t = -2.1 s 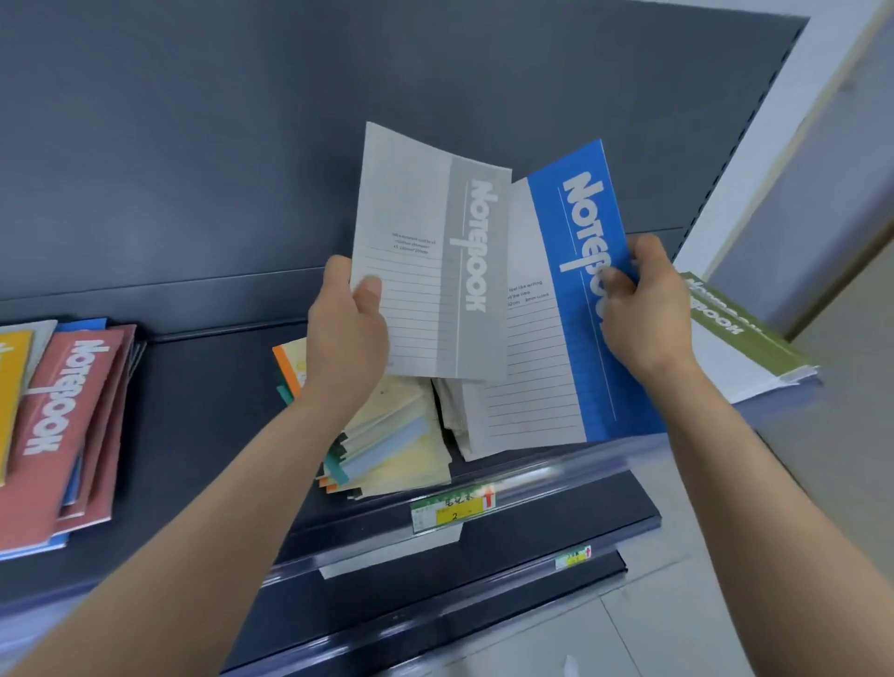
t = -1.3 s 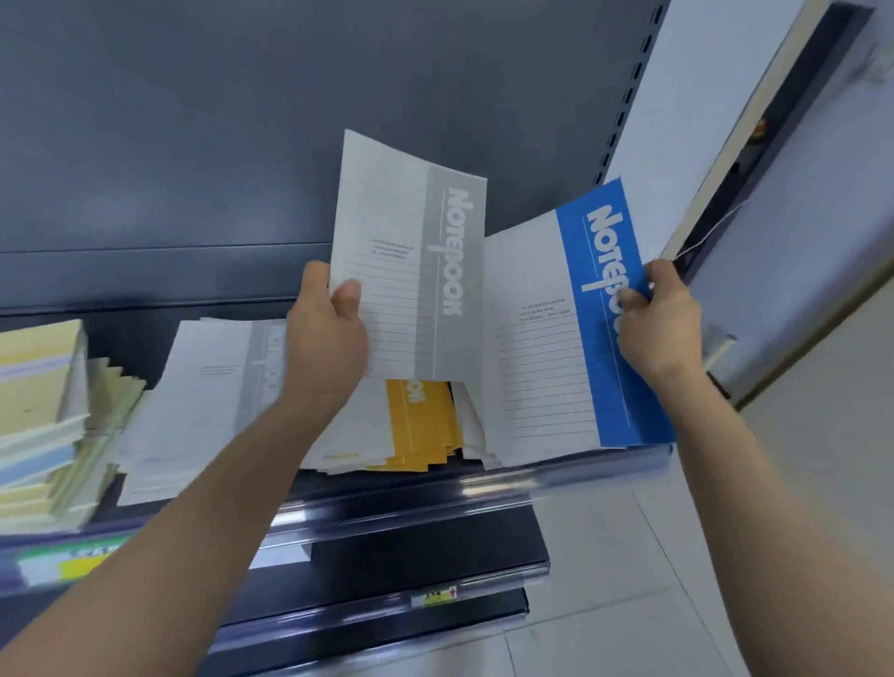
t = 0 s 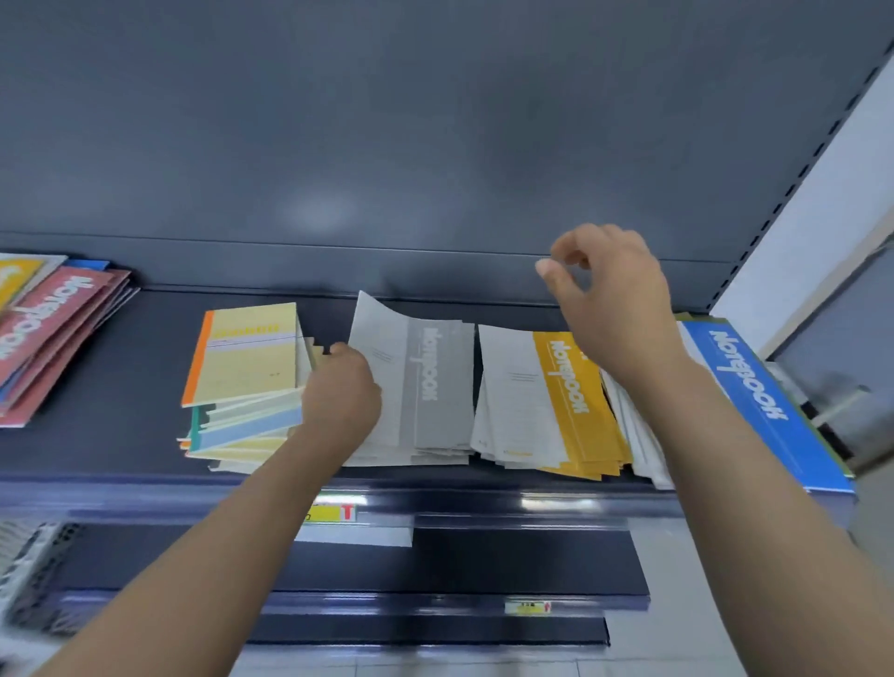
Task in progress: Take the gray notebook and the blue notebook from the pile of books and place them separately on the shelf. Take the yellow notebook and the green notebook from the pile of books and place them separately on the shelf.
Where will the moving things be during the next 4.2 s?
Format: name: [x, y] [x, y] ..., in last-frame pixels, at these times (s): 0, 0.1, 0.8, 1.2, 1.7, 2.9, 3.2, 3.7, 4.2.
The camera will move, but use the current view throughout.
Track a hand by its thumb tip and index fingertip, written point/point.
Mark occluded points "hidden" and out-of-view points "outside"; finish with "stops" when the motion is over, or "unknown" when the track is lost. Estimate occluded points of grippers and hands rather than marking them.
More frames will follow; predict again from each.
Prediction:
yellow notebook: [14, 276] [14, 276] [14, 276] [14, 276] [14, 276] outside outside outside [33, 291]
green Gambit notebook: hidden hidden hidden hidden hidden outside outside [60, 299] [231, 342]
left hand: [367, 378]/[341, 359] [377, 382]/[348, 366] outside outside outside outside outside outside outside
right hand: [546, 252]/[556, 253] [512, 259]/[528, 254] outside outside outside outside outside [104, 319]/[133, 285] [268, 345]/[273, 344]

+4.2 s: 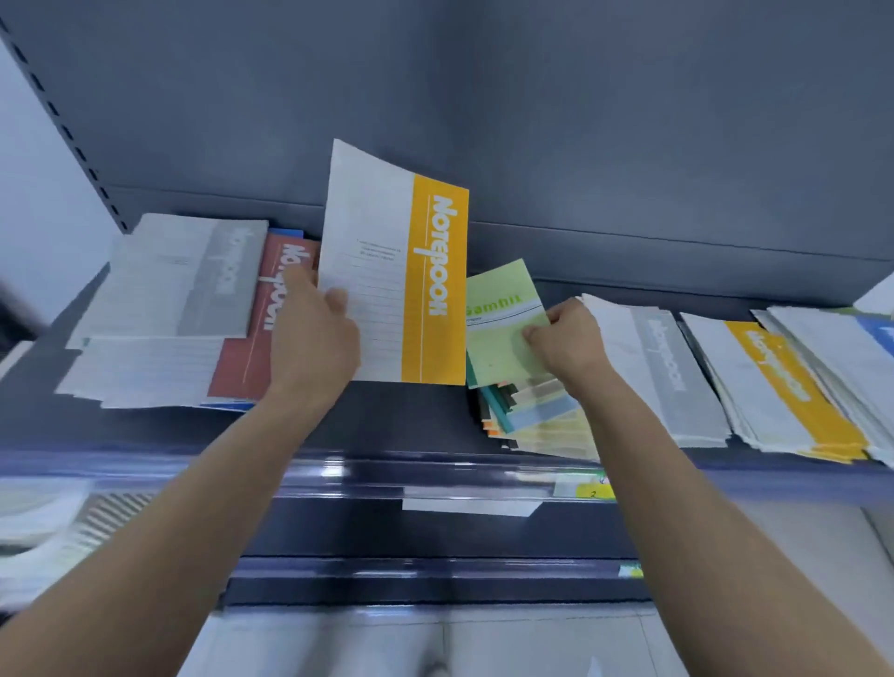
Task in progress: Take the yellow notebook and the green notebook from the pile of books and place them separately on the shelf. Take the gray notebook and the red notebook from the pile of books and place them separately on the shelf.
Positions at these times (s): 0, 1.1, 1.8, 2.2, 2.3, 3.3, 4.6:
yellow notebook: [395, 271] [786, 334] [819, 391] [822, 401] stops
gray notebook: [179, 276] [179, 276] [179, 276] [179, 276] [179, 276] [179, 276] [63, 212]
large red notebook: [217, 349] [217, 349] [217, 349] [217, 349] [217, 349] [217, 349] [190, 277]
left hand: [331, 290]/[324, 282] [709, 330]/[707, 312] [745, 376]/[722, 364] [639, 294]/[618, 282] [537, 303]/[515, 294] [145, 302]/[79, 299] outside
right hand: [532, 329]/[540, 328] outside outside [730, 255]/[718, 224] [629, 255]/[616, 221] [248, 210]/[246, 184] [271, 259]/[288, 255]

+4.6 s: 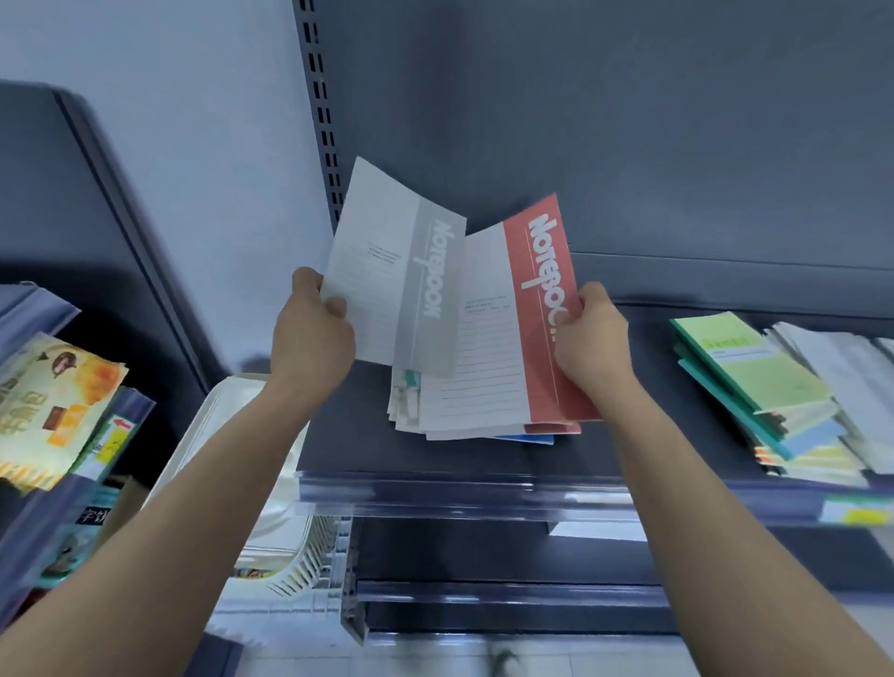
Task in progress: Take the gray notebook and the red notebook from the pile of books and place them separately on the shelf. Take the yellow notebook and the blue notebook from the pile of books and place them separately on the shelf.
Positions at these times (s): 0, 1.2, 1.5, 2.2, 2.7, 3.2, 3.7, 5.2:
gray notebook: [395, 272] [876, 241] [875, 256] outside outside outside outside outside
large red notebook: [506, 324] outside outside outside outside outside stops
left hand: [324, 306]/[328, 289] [789, 286]/[799, 279] [794, 293]/[802, 288] outside outside outside [863, 393]/[831, 390] [499, 344]/[448, 337]
right hand: [571, 306]/[574, 301] outside outside outside outside outside outside [676, 241]/[667, 218]

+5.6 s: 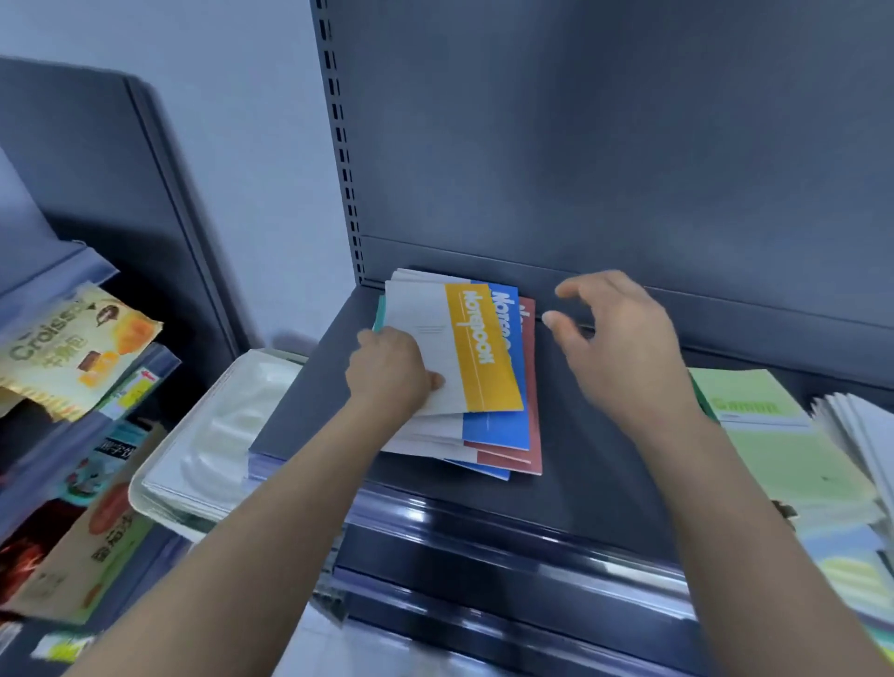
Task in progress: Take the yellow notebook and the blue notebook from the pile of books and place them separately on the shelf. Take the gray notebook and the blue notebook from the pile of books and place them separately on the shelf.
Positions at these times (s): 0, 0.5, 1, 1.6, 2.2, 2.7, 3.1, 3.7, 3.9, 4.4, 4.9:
yellow notebook: [450, 348] [332, 302] [289, 289] [574, 257] [768, 305] [857, 351] outside outside outside outside outside
light blue Gambit notebook: hidden [423, 349] [415, 345] [716, 332] [861, 428] [799, 450] stops
left hand: [440, 375]/[385, 344] [270, 332]/[263, 320] [218, 326]/[212, 317] [501, 285]/[494, 282] [707, 342]/[696, 341] [781, 379]/[776, 377] outside outside outside outside [611, 520]/[605, 486]
right hand: [553, 310]/[560, 292] [455, 345]/[474, 348] [415, 354]/[449, 338] [752, 334]/[777, 319] [880, 418]/[889, 394] outside outside outside outside outside [857, 469]/[850, 368]

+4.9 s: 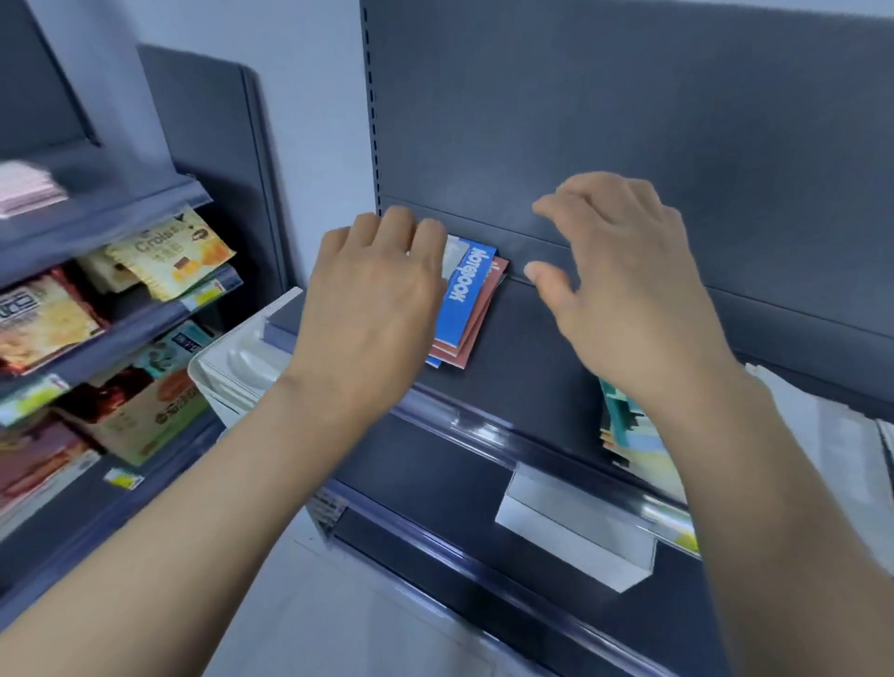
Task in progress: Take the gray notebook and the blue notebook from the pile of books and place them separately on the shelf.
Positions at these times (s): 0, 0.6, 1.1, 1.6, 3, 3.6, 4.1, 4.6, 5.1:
gray notebook: [453, 255] [453, 255] [403, 252] [372, 233] [441, 192] [724, 312] outside outside outside
large blue notebook: [455, 290] [455, 290] [455, 290] [455, 290] [529, 265] [869, 412] outside outside outside
left hand: [411, 282]/[403, 255] [387, 254]/[369, 232] [408, 281]/[367, 260] [344, 242]/[340, 234] [398, 203]/[397, 203] [648, 311]/[644, 314] [832, 330]/[826, 334] outside outside
right hand: [538, 261]/[543, 207] [480, 225]/[483, 193] [471, 220]/[476, 196] [442, 238]/[453, 217] [588, 265]/[598, 256] outside outside outside outside

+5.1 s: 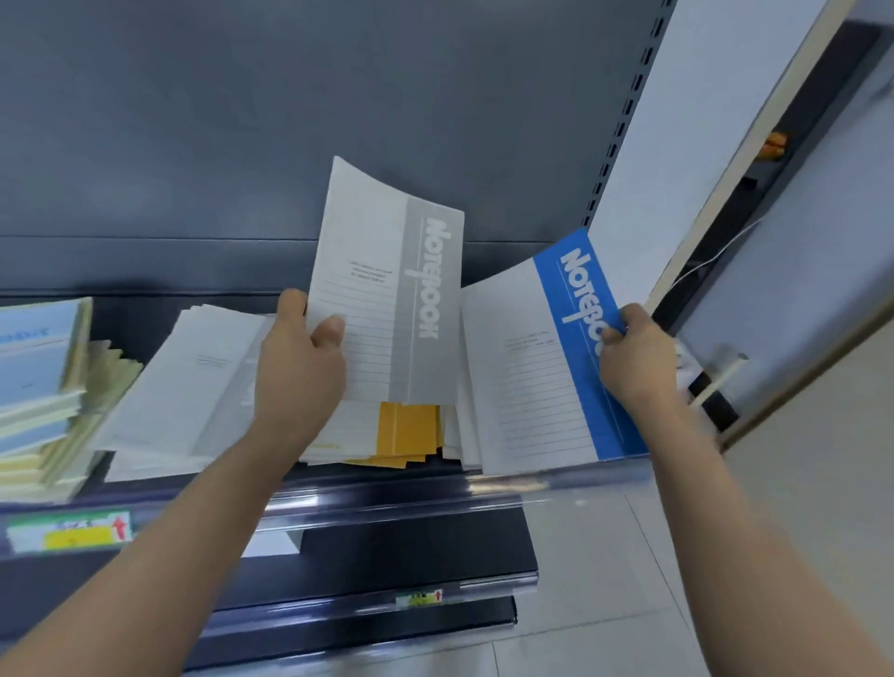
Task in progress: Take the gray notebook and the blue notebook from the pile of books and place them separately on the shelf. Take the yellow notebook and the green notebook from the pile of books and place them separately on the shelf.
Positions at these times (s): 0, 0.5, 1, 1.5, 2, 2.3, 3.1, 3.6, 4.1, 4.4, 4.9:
gray notebook: [386, 290] [307, 302] [182, 299] [239, 378] [240, 369] [240, 369] [240, 369] [240, 369] hidden hidden hidden
large blue notebook: [548, 360] [522, 380] [516, 378] [516, 378] [516, 378] [516, 378] hidden hidden hidden hidden hidden
left hand: [330, 309]/[323, 315] [253, 337]/[247, 337] [100, 336]/[96, 327] [161, 382]/[148, 375] [117, 377]/[94, 342] outside outside outside outside outside outside
right hand: [613, 331]/[613, 328] [575, 328]/[575, 312] [387, 235]/[390, 198] [212, 247]/[226, 212] [137, 234]/[155, 203] outside outside outside outside outside outside

